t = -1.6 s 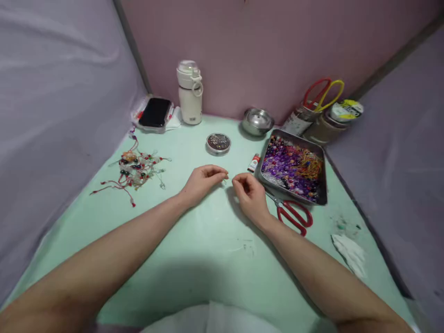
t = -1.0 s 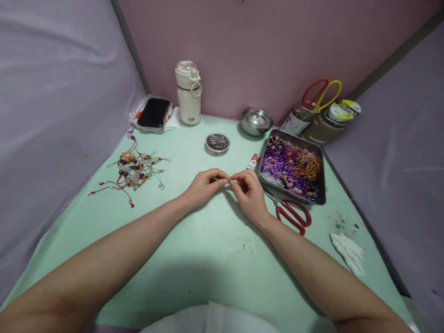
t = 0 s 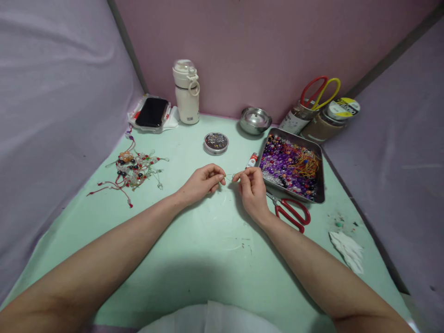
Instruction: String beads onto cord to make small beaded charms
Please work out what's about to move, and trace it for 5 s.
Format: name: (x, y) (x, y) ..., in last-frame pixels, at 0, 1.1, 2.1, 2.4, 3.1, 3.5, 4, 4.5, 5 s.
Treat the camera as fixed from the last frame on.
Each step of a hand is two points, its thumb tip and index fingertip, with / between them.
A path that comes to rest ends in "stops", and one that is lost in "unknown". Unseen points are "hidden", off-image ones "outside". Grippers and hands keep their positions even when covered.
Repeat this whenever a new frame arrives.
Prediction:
thin green cord with a red bead: (229, 181) (221, 170) (242, 179) (246, 179) (243, 187) (227, 183) (230, 187) stops
left hand: (226, 175)/(226, 176) (212, 164)/(213, 167) (217, 174)/(220, 173) (217, 173)/(221, 175) (229, 183)/(233, 175) (241, 196)/(243, 192) (237, 193)/(237, 196) stops
right hand: (242, 174)/(243, 176) (232, 178)/(231, 180) (272, 185)/(267, 189) (277, 186)/(273, 192) (260, 192)/(260, 197) (240, 199)/(240, 203) (247, 194)/(246, 200) (249, 193)/(244, 190) (245, 194)/(242, 199)

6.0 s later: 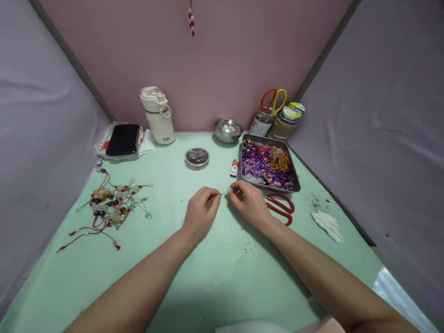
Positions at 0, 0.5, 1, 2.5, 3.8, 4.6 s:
pale translucent bead: (229, 190) (227, 192) (227, 193) (225, 195) stops
right hand: (233, 193)/(229, 191) (230, 195)/(229, 193) (230, 196)/(228, 194) (228, 198)/(225, 195) (226, 199)/(222, 197) (228, 195)/(224, 191)

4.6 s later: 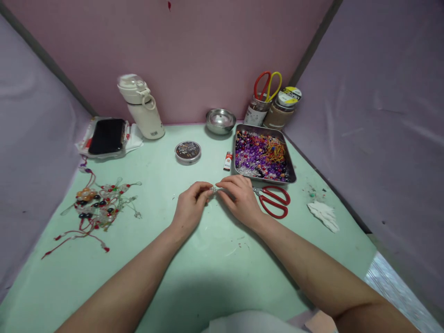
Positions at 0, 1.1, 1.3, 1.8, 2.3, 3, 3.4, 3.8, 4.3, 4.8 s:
thin green cord with a red bead: (213, 190) (230, 187) (231, 188) (221, 194) (219, 194) (226, 190) (228, 189) (214, 195) stops
left hand: (212, 190)/(213, 189) (215, 198)/(216, 194) (214, 198)/(217, 196) (215, 199)/(218, 196) (215, 197)/(220, 193) (208, 193)/(214, 193) (207, 194)/(213, 191) (225, 199)/(227, 188) (226, 203)/(228, 205) (225, 205)/(228, 209)
right hand: (220, 191)/(216, 187) (261, 173)/(262, 175) (265, 174)/(265, 175) (228, 192)/(225, 189) (224, 195)/(223, 197) (254, 184)/(251, 192) (259, 180)/(257, 186) (232, 201)/(233, 208) stops

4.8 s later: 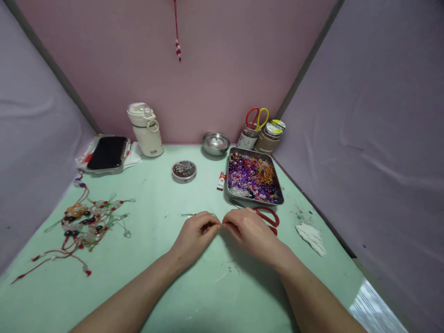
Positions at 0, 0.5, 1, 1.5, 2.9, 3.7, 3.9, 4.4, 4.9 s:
left hand: (218, 226)/(221, 230) (216, 226)/(219, 230) (214, 226)/(219, 231) (214, 226)/(219, 231) (215, 226)/(219, 232) (211, 217)/(213, 220) stops
right hand: (225, 224)/(226, 231) (247, 166)/(244, 168) (238, 162)/(237, 164) (238, 165)/(237, 165) (247, 163)/(243, 162) (219, 218)/(220, 214) (219, 217)/(219, 214) stops

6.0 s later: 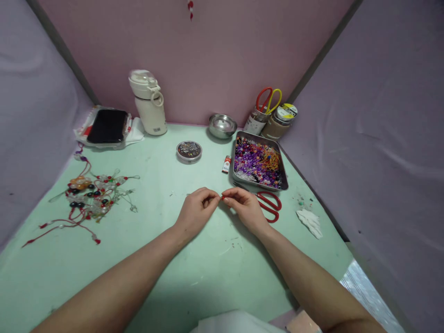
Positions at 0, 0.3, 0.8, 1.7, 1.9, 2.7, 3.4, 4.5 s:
thin green cord with a red bead: (219, 197) (220, 198) (220, 197) (218, 196) (218, 196) (219, 198) (238, 193) (222, 199)
pale translucent bead: hidden hidden hidden hidden hidden hidden (236, 194) (219, 199)
small red bead: (223, 197) (222, 198) (222, 198) (220, 196) (220, 196) (221, 199) (238, 191) (223, 198)
left hand: (218, 198)/(219, 202) (217, 198)/(220, 203) (218, 198)/(220, 202) (217, 195)/(219, 191) (216, 196)/(219, 192) (218, 197)/(220, 192) (215, 201)/(219, 192) (190, 197)/(188, 205)
right hand: (223, 199)/(222, 195) (224, 199)/(223, 197) (223, 199)/(223, 198) (224, 198)/(222, 199) (222, 199)/(221, 200) (224, 198)/(223, 202) (262, 186)/(262, 189) (255, 202)/(254, 206)

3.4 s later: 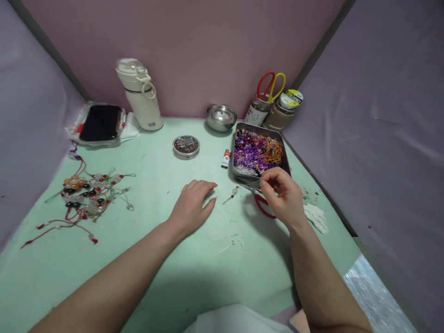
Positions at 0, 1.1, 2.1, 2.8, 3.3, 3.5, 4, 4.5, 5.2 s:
thin green cord with a red bead: (237, 190) (220, 196) (235, 191) (236, 187) (239, 192) (240, 193) (240, 189) (228, 197) (227, 200)
pale translucent bead: (234, 191) (217, 196) hidden (216, 188) (219, 200) hidden hidden hidden hidden
small red bead: (237, 187) (221, 195) hidden (221, 189) (225, 198) hidden hidden hidden hidden
left hand: (214, 197)/(218, 188) (187, 194)/(186, 202) (229, 201)/(229, 189) (223, 193)/(222, 186) (225, 192)/(230, 196) (229, 200)/(227, 197) (227, 195)/(225, 195) (228, 198)/(227, 199) (227, 197)/(224, 200)
right hand: (263, 182)/(263, 185) (255, 199)/(254, 202) (256, 189)/(255, 192) (270, 180)/(271, 181) (274, 179)/(275, 182) (274, 177)/(275, 180) (273, 177)/(274, 180) (233, 199)/(230, 197) (233, 196)/(232, 193)

